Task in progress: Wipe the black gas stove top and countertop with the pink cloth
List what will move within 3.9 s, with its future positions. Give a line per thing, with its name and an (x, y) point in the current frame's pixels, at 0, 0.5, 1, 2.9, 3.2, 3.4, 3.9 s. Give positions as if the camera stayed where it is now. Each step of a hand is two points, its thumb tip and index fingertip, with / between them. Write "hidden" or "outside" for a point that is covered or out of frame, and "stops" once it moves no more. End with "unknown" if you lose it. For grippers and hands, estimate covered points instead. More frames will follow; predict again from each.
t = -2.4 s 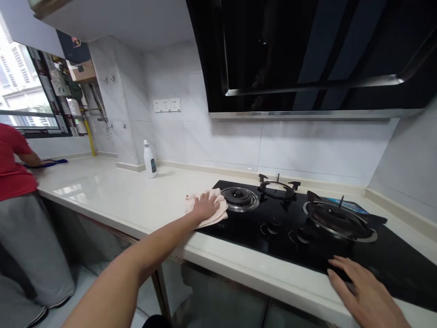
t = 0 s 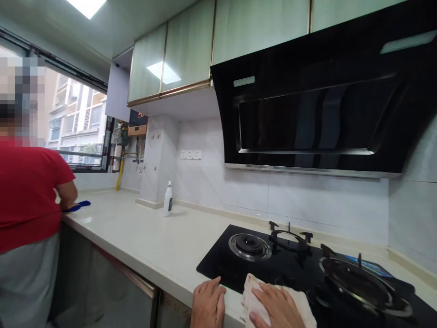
pink cloth: (277, 302) outside (365, 318) (283, 321) outside outside outside
left hand: (220, 293)/(227, 291) (221, 296)/(226, 289) (222, 291)/(227, 286) (223, 294)/(227, 281) unknown
right hand: (254, 315)/(252, 293) outside/(375, 317) (325, 278)/(325, 274) (260, 297)/(265, 283) (339, 311)/(338, 301) (403, 324)/(402, 319) outside

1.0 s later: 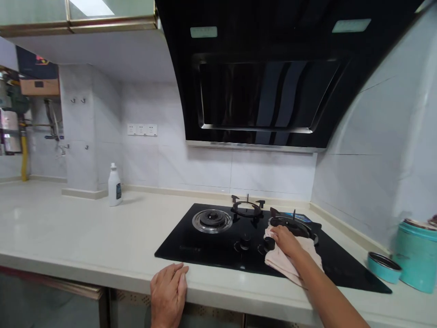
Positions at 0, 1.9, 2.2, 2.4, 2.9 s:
pink cloth: (294, 256) (239, 282) (301, 286) (339, 287) (341, 302)
right hand: (271, 235)/(271, 233) (220, 269)/(224, 255) (279, 259)/(279, 251) (315, 254)/(315, 250) (315, 270)/(322, 268)

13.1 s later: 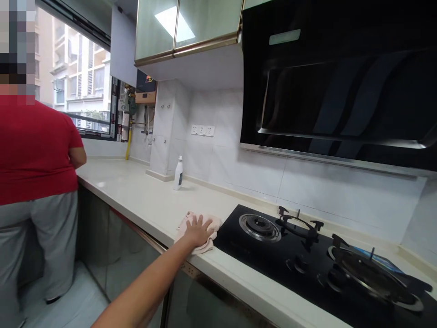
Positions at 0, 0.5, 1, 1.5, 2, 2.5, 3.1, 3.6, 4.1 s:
pink cloth: (199, 232) (198, 233) (204, 229) (209, 225) (215, 219) (219, 211) (176, 217) (185, 235) (192, 235)
left hand: (213, 233)/(212, 220) (207, 237)/(214, 226) (214, 232)/(217, 220) (219, 227)/(219, 217) (227, 220)/(225, 212) (229, 210)/(225, 203) (191, 215)/(183, 207) (200, 233)/(194, 222) (207, 233)/(204, 223)

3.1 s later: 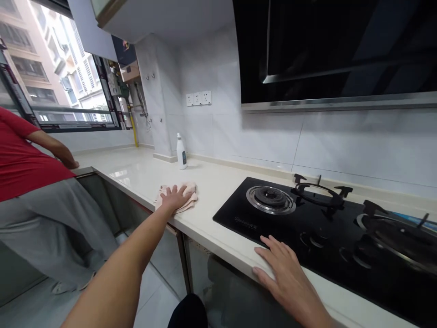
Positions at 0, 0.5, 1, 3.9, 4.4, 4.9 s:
pink cloth: (178, 197) (186, 214) (193, 214) (196, 205) stops
left hand: (192, 193)/(185, 187) (200, 211)/(195, 201) (207, 211)/(205, 201) (218, 206)/(212, 194) stops
right hand: (257, 269)/(255, 252) (256, 268)/(255, 252) (255, 267)/(255, 252) outside outside outside

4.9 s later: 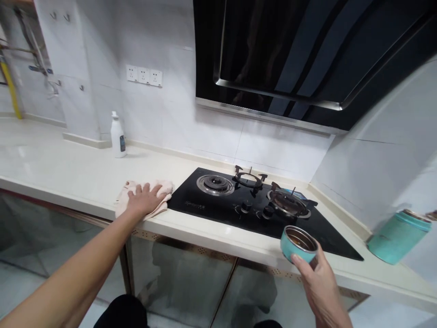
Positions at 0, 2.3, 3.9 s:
right hand: (290, 249)/(296, 234) outside unknown

